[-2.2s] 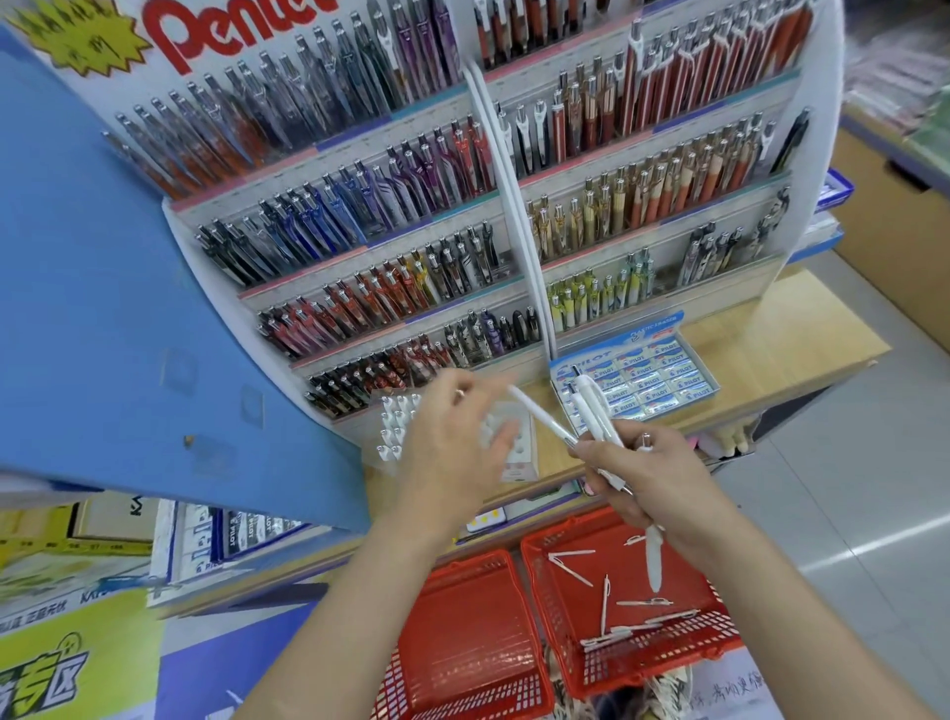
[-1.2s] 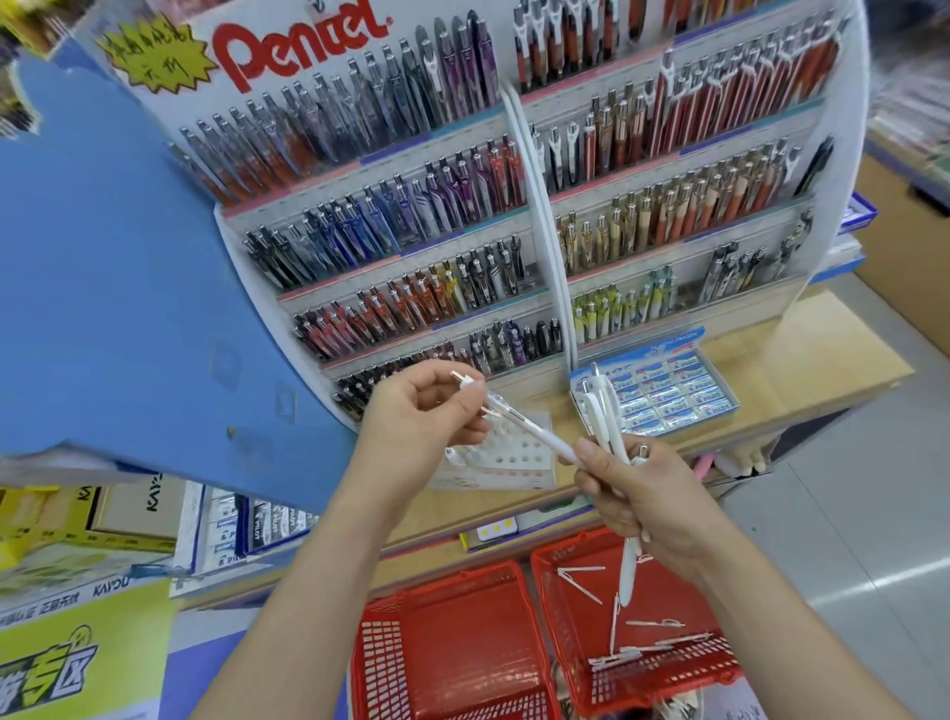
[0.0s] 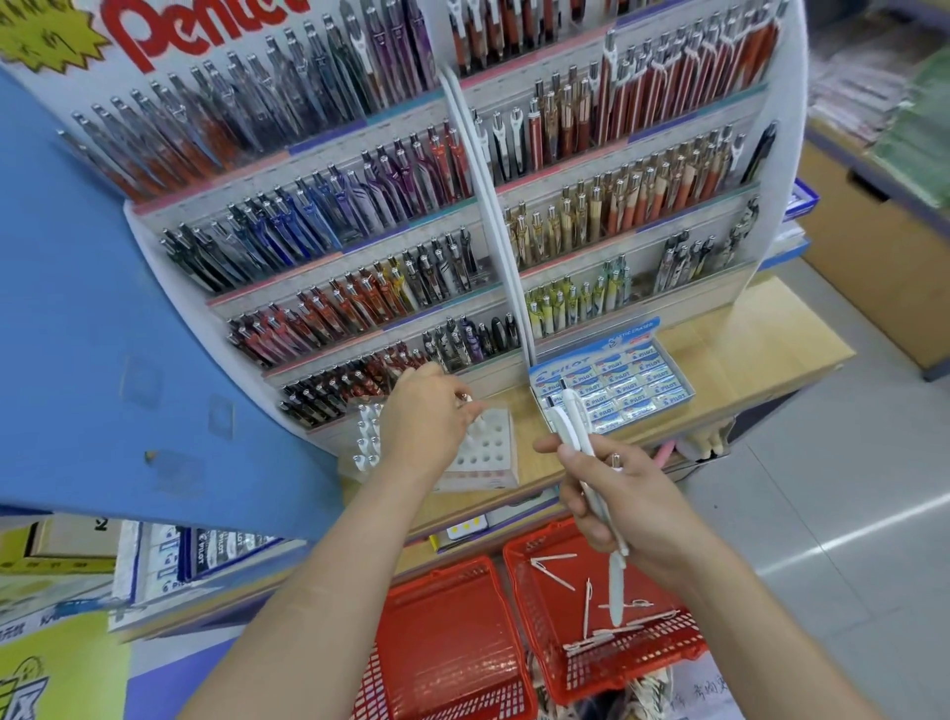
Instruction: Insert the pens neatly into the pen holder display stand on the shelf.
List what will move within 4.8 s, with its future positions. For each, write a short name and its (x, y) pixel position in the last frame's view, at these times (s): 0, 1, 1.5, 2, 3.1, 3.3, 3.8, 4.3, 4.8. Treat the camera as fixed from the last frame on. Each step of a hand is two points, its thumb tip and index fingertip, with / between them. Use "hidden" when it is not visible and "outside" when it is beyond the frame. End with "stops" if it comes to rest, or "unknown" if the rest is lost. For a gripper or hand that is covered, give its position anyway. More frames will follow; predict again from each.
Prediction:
white pen: (579, 430) (495, 437) (460, 419) (467, 409) hidden hidden hidden hidden hidden
white pen: (567, 438) (578, 431) (606, 423) (589, 422) (476, 403) (453, 399) (481, 411) hidden hidden
white pen: (616, 549) (623, 549) (640, 553) (641, 552) (615, 516) (604, 503) (642, 503) (620, 493) (571, 477)
left hand: (486, 396)/(466, 388) (451, 416)/(456, 409) (450, 398)/(449, 405) (469, 403)/(461, 399) (435, 368)/(438, 369) (449, 370)/(449, 375) (487, 384)/(476, 390) (500, 384)/(485, 390) (512, 416)/(518, 426)
right hand: (559, 444)/(533, 447) (552, 442)/(545, 465) (599, 428)/(572, 422) (594, 436)/(562, 432) (604, 486)/(579, 439) (592, 455)/(581, 413) (611, 429)/(587, 433) (588, 442)/(561, 457) (541, 449)/(522, 471)

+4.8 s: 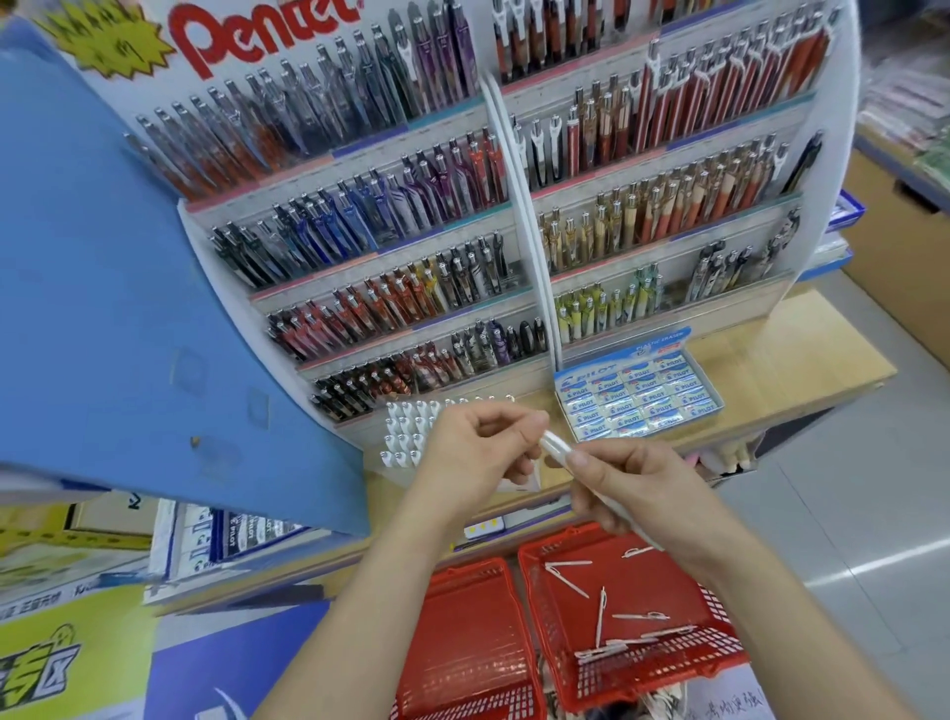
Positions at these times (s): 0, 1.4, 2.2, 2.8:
white pen: (597, 484) (441, 440) hidden hidden
left hand: (539, 420)/(545, 430) (446, 436)/(442, 444) (451, 433)/(453, 451) (573, 610)/(584, 608)
right hand: (568, 455)/(548, 475) (516, 461)/(529, 434) (631, 454)/(622, 442) (712, 611)/(706, 598)

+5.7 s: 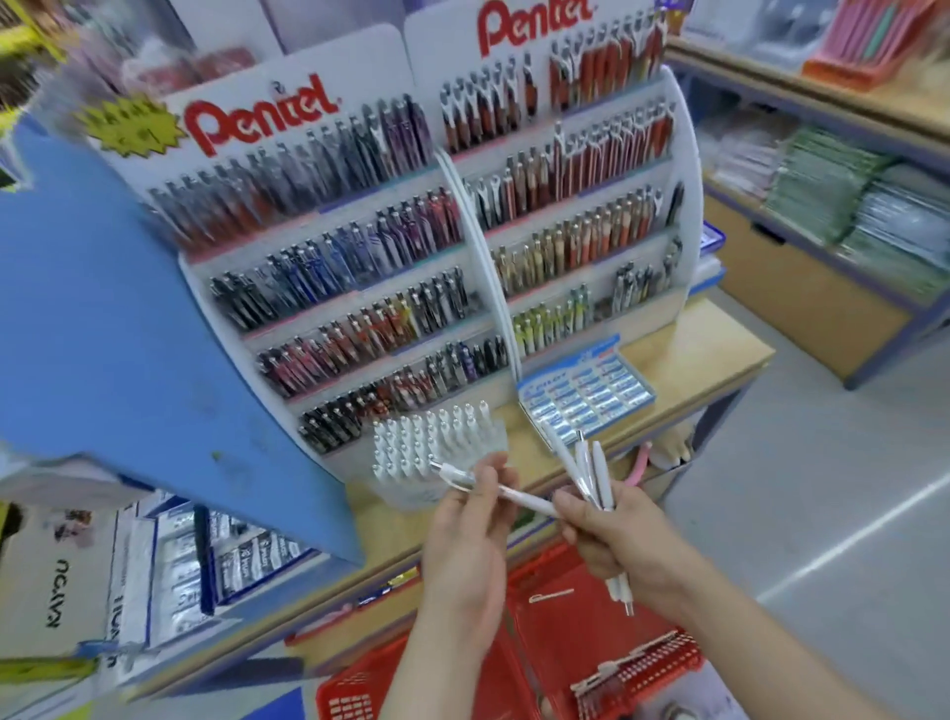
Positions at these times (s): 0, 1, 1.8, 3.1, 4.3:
white pen: (497, 490) (430, 436) (448, 431) hidden hidden
white pen: (567, 463) (538, 425) (528, 423) (474, 414) (453, 432)
white pen: (586, 475) (560, 429) (562, 424) (543, 429) (567, 429)
white pen: (612, 520) (580, 460) (581, 455) (567, 462) (598, 460)
left hand: (488, 469)/(506, 461) (429, 422)/(433, 430) (453, 428)/(448, 436) (433, 394)/(436, 383) (455, 421)/(457, 424)
right hand: (548, 500)/(565, 522) (544, 431)/(544, 441) (536, 436)/(542, 439) (519, 437)/(511, 467) (562, 426)/(539, 428)

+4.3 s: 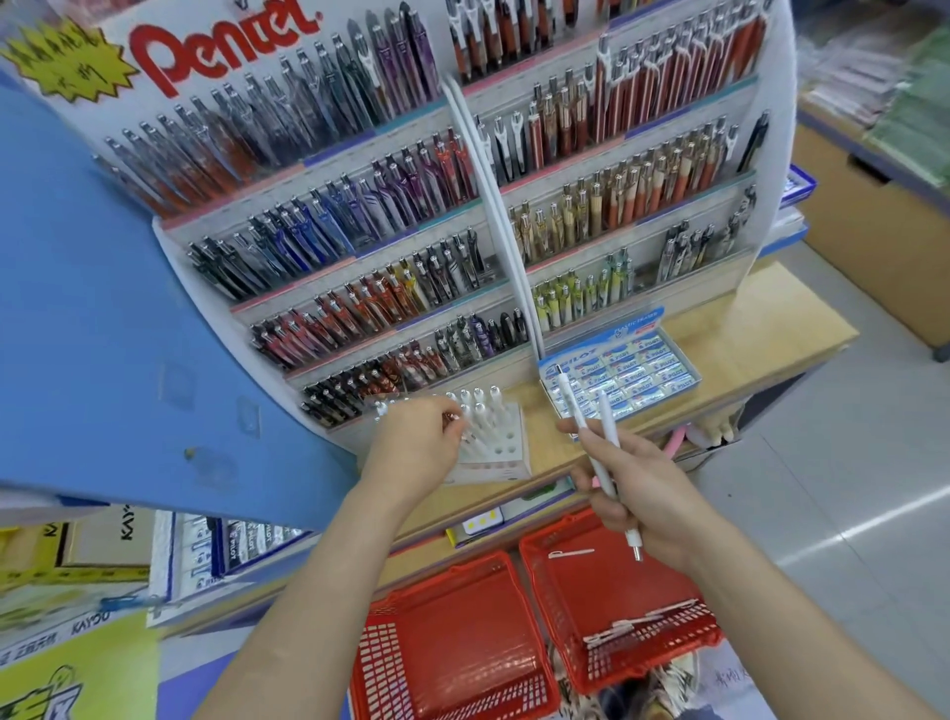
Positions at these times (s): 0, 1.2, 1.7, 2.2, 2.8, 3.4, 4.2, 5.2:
white pen: (585, 432) (478, 422) (479, 426) hidden hidden hidden hidden hidden
white pen: (619, 472) (616, 459) (637, 455) (612, 449) (575, 438) (407, 449) (434, 448) hidden
left hand: (461, 411)/(463, 412) (434, 393)/(442, 397) (477, 412)/(467, 419) (489, 415)/(479, 422) (499, 437)/(503, 438) (369, 430)/(374, 425) (437, 439)/(429, 450) (449, 447)/(441, 441)
right hand: (579, 429)/(553, 428) (581, 448)/(566, 437) (616, 427)/(588, 439) (606, 423)/(578, 437) (567, 442)/(571, 432) (557, 440)/(552, 435) (505, 488)/(504, 487) (526, 478)/(525, 460)

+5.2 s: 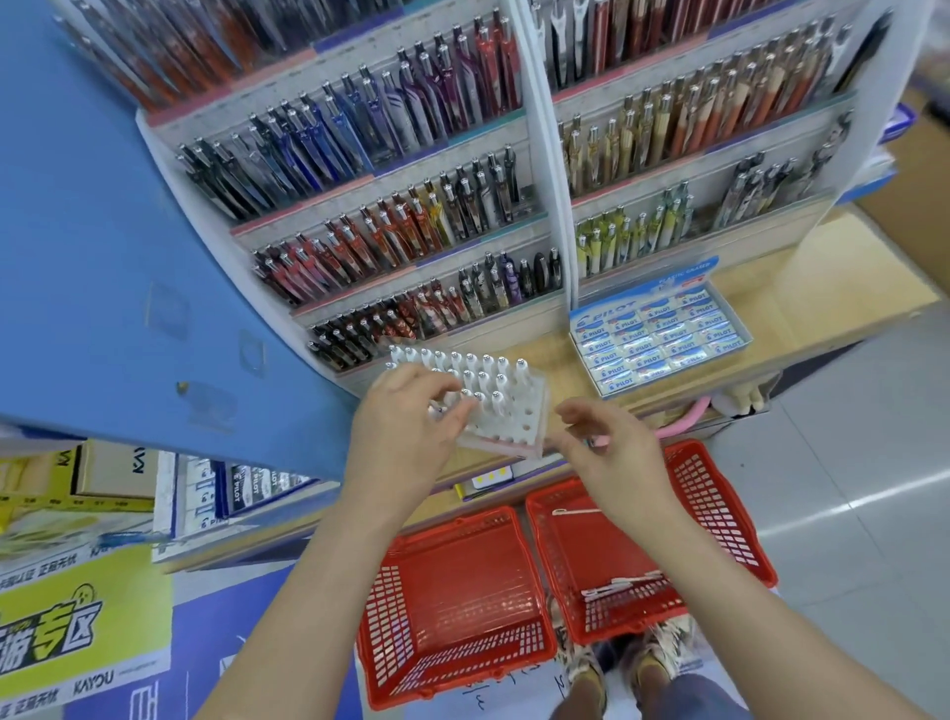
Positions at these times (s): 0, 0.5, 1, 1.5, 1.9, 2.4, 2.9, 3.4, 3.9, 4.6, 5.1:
white pen: hidden hidden hidden hidden (607, 524) (607, 521) (681, 580) (766, 581) (556, 485) (449, 400) (476, 411)
white pen: (574, 511) (574, 511) (574, 511) (574, 511) (576, 512) (609, 531) (724, 545) (832, 535) (702, 486) (608, 443) (585, 403)
white pen: hidden hidden hidden (653, 561) (648, 519) (644, 538) (743, 546) (854, 525) (721, 486) (629, 450) (614, 423)
left hand: (472, 397)/(463, 390) (588, 557)/(598, 552) (614, 570)/(613, 572) (621, 558)/(622, 555) (594, 525)/(594, 509) (610, 534)/(605, 533) (695, 569)/(708, 562) (776, 590)/(810, 568) (491, 505)/(502, 490) (452, 392)/(452, 391) (482, 407)/(481, 407)
right hand: (553, 436)/(554, 416) (755, 566)/(749, 559) (673, 554)/(666, 548) (659, 559)/(655, 551) (645, 527)/(645, 527) (632, 527)/(627, 529) (745, 521)/(738, 525) (771, 519)/(785, 537) (649, 440)/(658, 473) (596, 432)/(574, 411) (584, 416)/(556, 414)

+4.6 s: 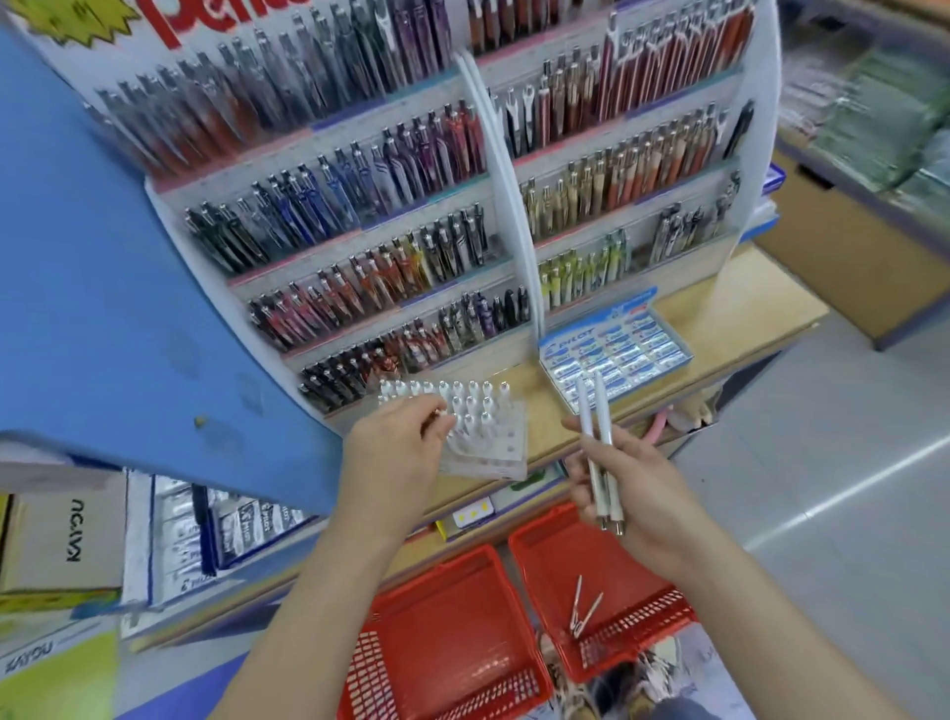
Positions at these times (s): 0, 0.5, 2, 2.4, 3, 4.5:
white pen: (447, 420) (468, 431) hidden hidden hidden hidden
white pen: (591, 445) (566, 411) (454, 409) (486, 430) (489, 432) hidden
white pen: (609, 450) (593, 429) (593, 429) (572, 435) (539, 432) (490, 388)
left hand: (450, 412)/(449, 412) (474, 427)/(473, 428) (452, 398)/(459, 395) (483, 419)/(482, 427) (495, 429)/(491, 431) (502, 388)/(498, 384)
right hand: (578, 437)/(557, 422) (566, 426)/(541, 428) (569, 435)/(556, 415) (551, 450)/(543, 432) (521, 452)/(523, 445) (520, 444)/(523, 443)

